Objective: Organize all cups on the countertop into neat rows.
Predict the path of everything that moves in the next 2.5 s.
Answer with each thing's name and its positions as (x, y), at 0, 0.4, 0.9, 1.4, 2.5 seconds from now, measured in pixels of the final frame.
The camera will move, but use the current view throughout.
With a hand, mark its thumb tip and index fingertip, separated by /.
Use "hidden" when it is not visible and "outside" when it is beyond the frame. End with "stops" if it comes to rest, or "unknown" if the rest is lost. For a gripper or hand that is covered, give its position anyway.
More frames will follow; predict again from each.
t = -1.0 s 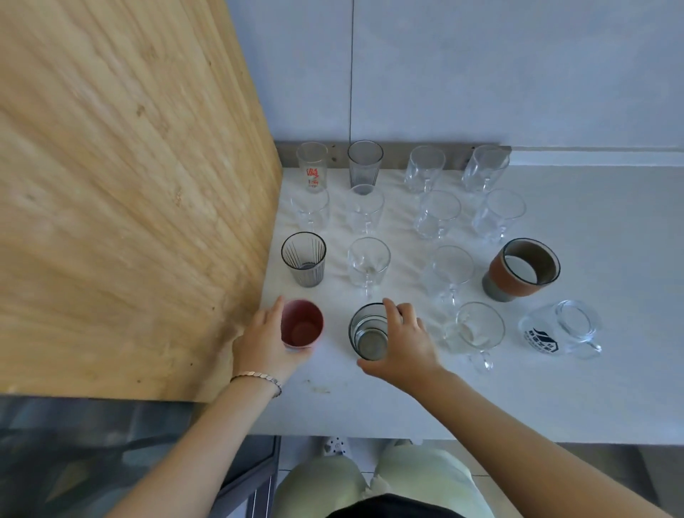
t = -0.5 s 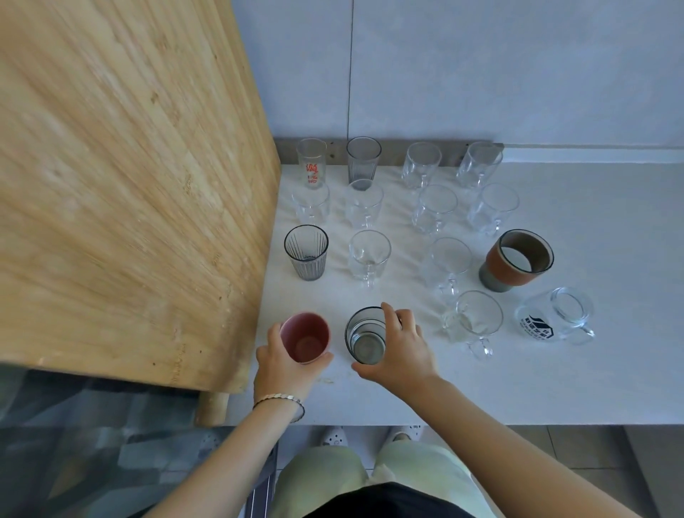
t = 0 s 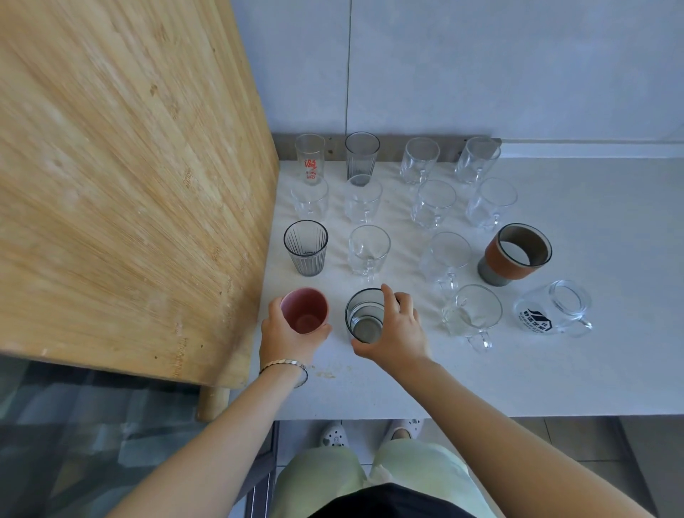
clear greenish glass mug: (473, 310) (473, 310) (486, 305) (468, 321) (463, 319)
glass mug with black logo: (553, 307) (553, 307) (553, 307) (532, 326) (532, 326)
left hand: (340, 325)/(297, 301) (335, 337)/(287, 297) (514, 318)/(471, 273) (486, 337)/(465, 292) (479, 338)/(455, 291)
right hand: (351, 337)/(382, 280) (348, 341)/(391, 276) (563, 309)/(575, 267) (532, 339)/(538, 301) (542, 339)/(526, 295)

